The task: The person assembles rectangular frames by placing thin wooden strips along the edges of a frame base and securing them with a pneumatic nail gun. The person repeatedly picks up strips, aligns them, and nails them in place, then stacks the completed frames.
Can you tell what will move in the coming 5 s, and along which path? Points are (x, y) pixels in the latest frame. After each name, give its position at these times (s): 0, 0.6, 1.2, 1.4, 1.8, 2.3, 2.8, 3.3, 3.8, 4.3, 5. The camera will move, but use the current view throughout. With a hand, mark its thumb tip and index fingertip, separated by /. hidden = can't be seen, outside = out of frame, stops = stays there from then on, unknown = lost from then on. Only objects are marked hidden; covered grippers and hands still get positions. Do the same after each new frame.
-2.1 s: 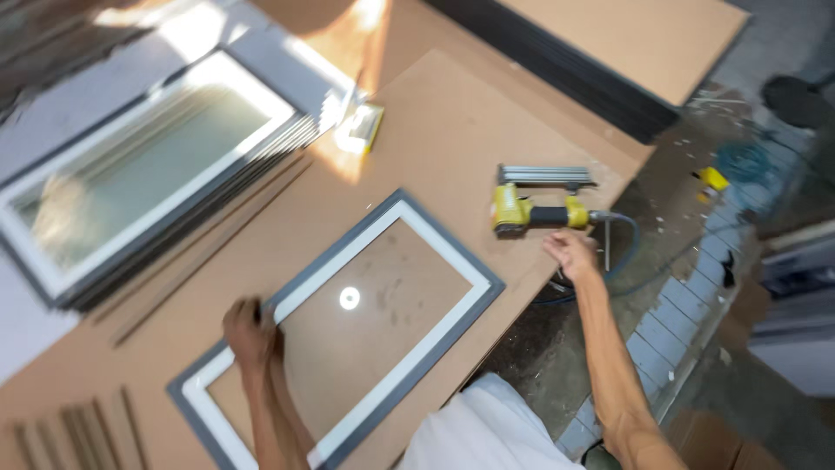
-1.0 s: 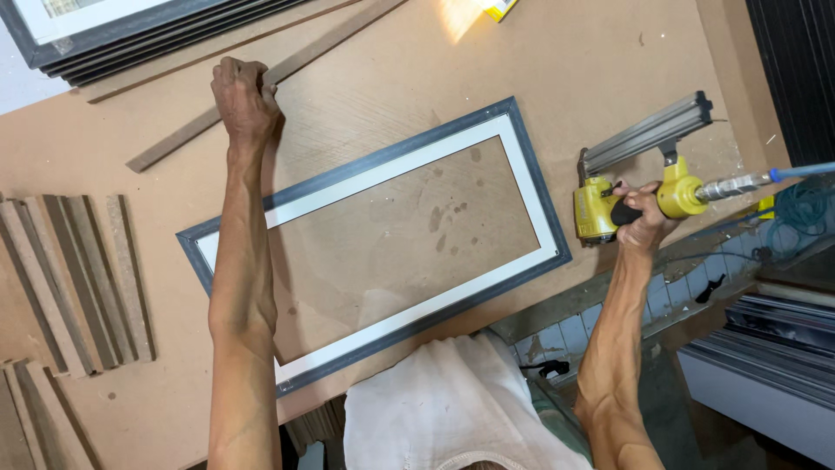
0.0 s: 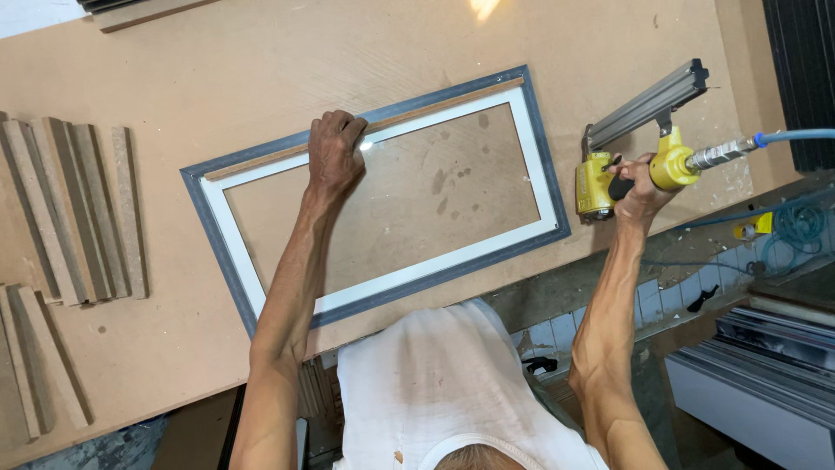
yellow pneumatic nail gun: (634, 162) (629, 166) (539, 149) (532, 145) (534, 145) (486, 164) (455, 160) (398, 179) (355, 187) (381, 189) (400, 158)
long thin wooden strip: (367, 128) (374, 130) (363, 143) (362, 148) (365, 152) (363, 150) (374, 142) (377, 132) (385, 132) (383, 126) (360, 104)
left hand: (355, 131)/(364, 122) (406, 118)/(421, 104) (415, 122)/(423, 121) (416, 121)/(426, 122) (418, 126)/(427, 125) (406, 127)/(417, 122) (373, 137)/(382, 138) (319, 147)/(324, 150) (304, 156)/(314, 157) (297, 157)/(303, 149) (152, 240)/(141, 230)
right hand: (640, 156)/(650, 153) (641, 155)/(666, 147) (545, 164)/(554, 155) (539, 158)/(544, 149) (544, 160)/(551, 153) (495, 186)/(499, 176) (467, 178)/(471, 169) (406, 197)/(407, 189) (372, 204)/(370, 194) (399, 204)/(400, 196) (412, 161)/(413, 159)

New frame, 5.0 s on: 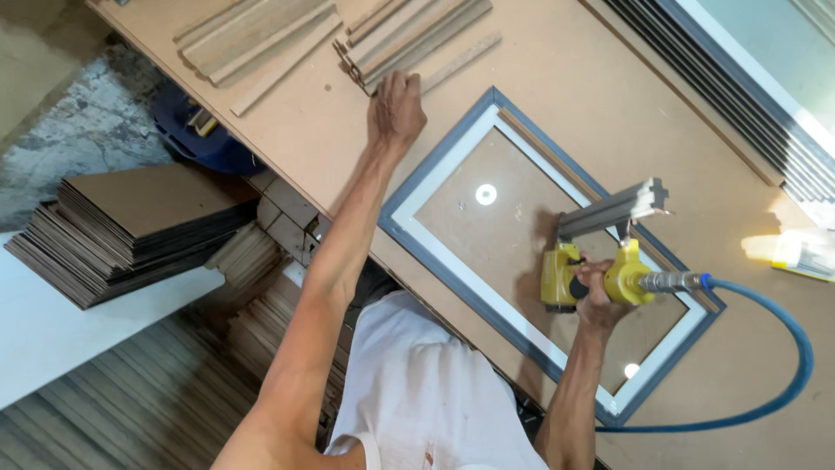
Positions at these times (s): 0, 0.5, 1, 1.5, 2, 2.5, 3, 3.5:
yellow pneumatic nail gun: (595, 257) (593, 254) (596, 262) (583, 214) (546, 151) (549, 155) (501, 203) (502, 202)
short thin wooden strip: (444, 72) (427, 122) (449, 161) (459, 157) (462, 159) (464, 161) (445, 166) (449, 166)
left hand: (411, 97)/(417, 86) (405, 130)/(405, 124) (430, 187)/(435, 176) (455, 160)/(457, 148) (458, 172)/(461, 157) (458, 169)/(462, 156) (421, 205)/(421, 197) (427, 202)/(427, 198)
right hand: (596, 267)/(600, 268) (591, 264)/(598, 259) (594, 279)/(602, 272) (588, 243)/(592, 229) (558, 177)/(559, 176) (562, 183)/(565, 178) (513, 229)/(512, 223) (516, 229)/(515, 226)

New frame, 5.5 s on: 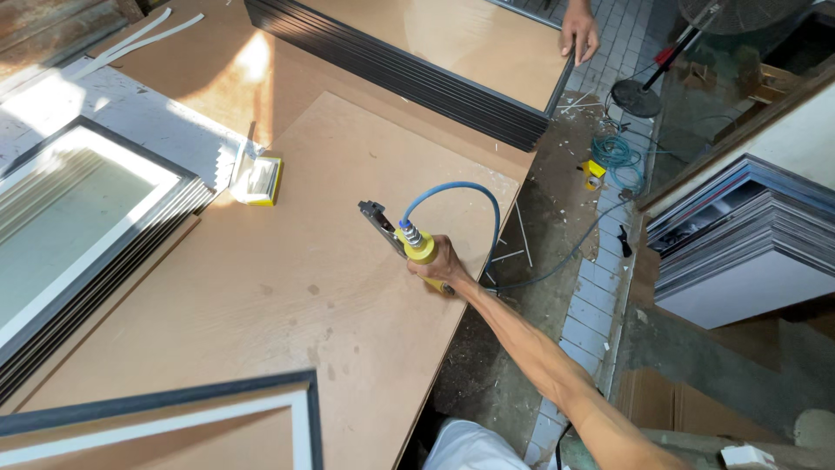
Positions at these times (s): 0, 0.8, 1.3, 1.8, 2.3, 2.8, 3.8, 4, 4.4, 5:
gray rectangular frame with glass pane: (163, 437) (302, 359) (276, 438) (263, 428) stops
yellow pneumatic nail gun: (411, 251) (428, 248) (436, 235) (448, 238) (446, 240) (448, 241) (449, 235) (452, 234) (414, 232) (347, 269)
long thin wooden strip: (111, 309) (111, 309) (111, 309) (111, 309) (121, 347) (163, 370) (227, 380) (239, 369) (235, 377) (234, 393)
left hand: (93, 444)/(93, 426) (338, 282)/(346, 275) (207, 421)/(196, 412) (145, 347)/(127, 344) (119, 331)/(104, 333) (171, 365)/(164, 359) (235, 360)/(236, 341) (247, 348)/(248, 328) (243, 355)/(251, 334) (248, 352)/(251, 337)
right hand: (410, 262)/(415, 257) (429, 259)/(427, 255) (439, 238)/(440, 226) (452, 239)/(453, 232) (455, 242)/(455, 239) (454, 244)/(456, 238) (451, 235)/(452, 223) (455, 234)/(455, 225) (424, 241)/(424, 230) (362, 279)/(362, 274)

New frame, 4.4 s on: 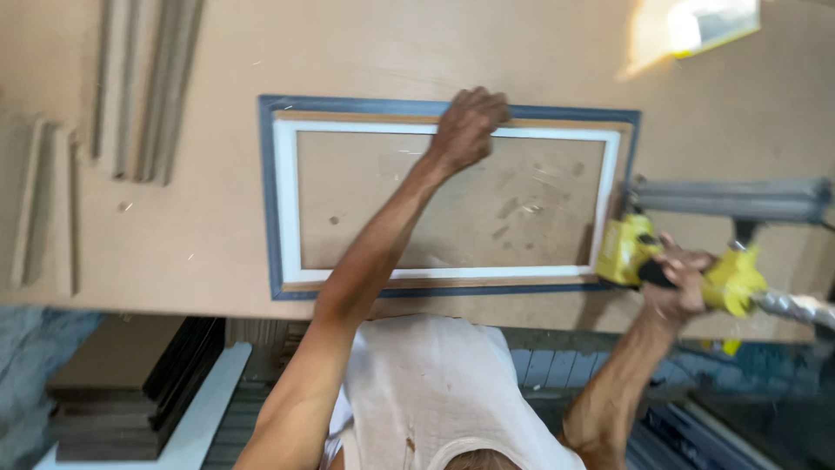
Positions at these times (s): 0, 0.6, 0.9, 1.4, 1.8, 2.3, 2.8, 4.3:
yellow pneumatic nail gun: (685, 251) (628, 205) (643, 228) (612, 192) (611, 196) (546, 189) (546, 191) (424, 224)
long thin wooden strip: (450, 121) (435, 132) (431, 132) (430, 135) (428, 139) (437, 135) (438, 130) (466, 124)
left hand: (479, 122)/(503, 118) (484, 127)/(501, 122) (479, 129)/(496, 125) (483, 131)/(497, 126) (481, 133)/(496, 128) (463, 130)/(475, 124) (462, 127)/(474, 124) (363, 122)/(372, 119)
right hand: (677, 266)/(694, 264) (620, 227)/(629, 227) (630, 251)/(641, 246) (606, 210)/(618, 202) (605, 219)/(617, 212) (540, 211)/(551, 203) (538, 212)/(546, 206) (414, 255)/(420, 255)

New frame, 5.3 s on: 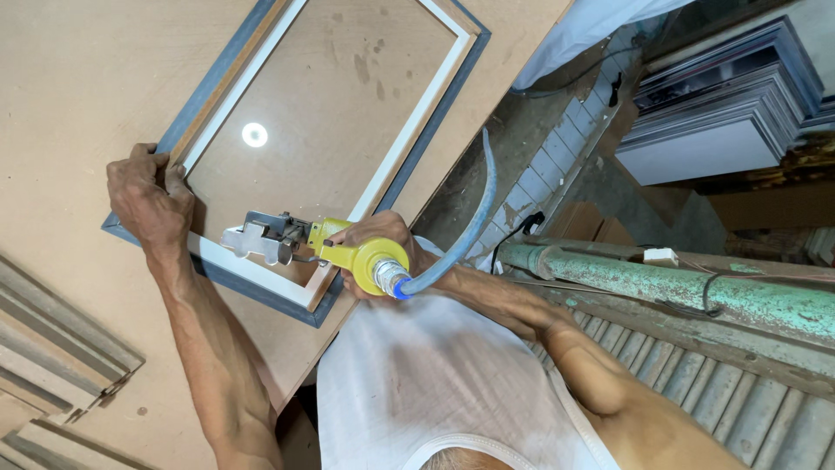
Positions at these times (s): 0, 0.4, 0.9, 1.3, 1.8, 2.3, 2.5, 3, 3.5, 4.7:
gray rectangular frame with glass pane: (311, 131) (303, 133) (299, 129) (281, 151) stops
yellow pneumatic nail gun: (326, 245) (322, 236) (265, 131) (254, 138) (277, 135) (372, 91) (397, 88) (368, 72) outside (144, 144)
long thin wooden strip: (237, 68) (238, 56) (228, 62) (238, 65) (233, 68) (199, 71) stops
short thin wooden strip: (108, 460) (108, 460) (108, 460) (108, 460) (108, 460) (108, 460) (92, 462) (124, 441) (193, 267) (165, 289)
left hand: (173, 176)/(164, 159) (173, 165)/(170, 156) (186, 156)/(186, 142) (199, 157)/(200, 137) (198, 162)/(198, 139) (91, 282)/(53, 289) (106, 408)/(84, 420) (190, 421)/(160, 430) (217, 265)/(193, 265) (209, 255)/(184, 260)
right hand: (344, 276)/(341, 254) (336, 263)/(335, 245) (298, 145)/(290, 133) (296, 149)/(285, 142) (317, 150)/(312, 140) (398, 84)/(396, 75) (413, 80)/(416, 73) (398, 65)/(390, 52) outside (182, 128)/(177, 125)

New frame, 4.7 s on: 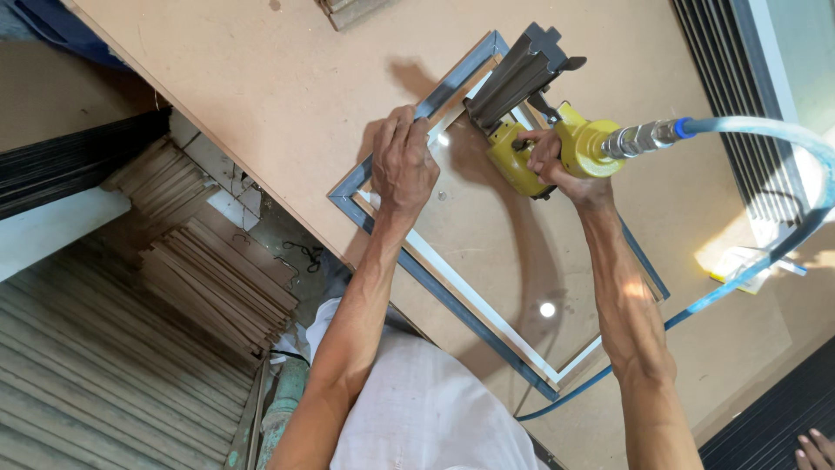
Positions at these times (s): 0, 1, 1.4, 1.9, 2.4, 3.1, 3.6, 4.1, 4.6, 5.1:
gray rectangular frame with glass pane: (502, 222) (502, 222) (502, 222) (502, 222) (508, 241) (542, 242) hidden hidden hidden hidden
yellow pneumatic nail gun: (541, 131) (493, 186) (492, 184) (508, 215) (620, 445) (606, 402) stops
short thin wooden strip: (431, 124) (416, 135) (414, 140) (419, 141) (493, 174) (493, 174) (493, 174) (493, 174) hidden hidden
left hand: (418, 139)/(422, 118) (393, 167)/(393, 150) (393, 165)/(395, 152) (387, 171)/(389, 155) (369, 144)/(362, 107) (457, 223)/(462, 121) unknown
right hand: (545, 162)/(553, 163) (495, 222)/(502, 216) (497, 220)/(499, 214) (515, 254)/(520, 247) (631, 464)/(630, 466) (538, 359)/(526, 325) outside unknown

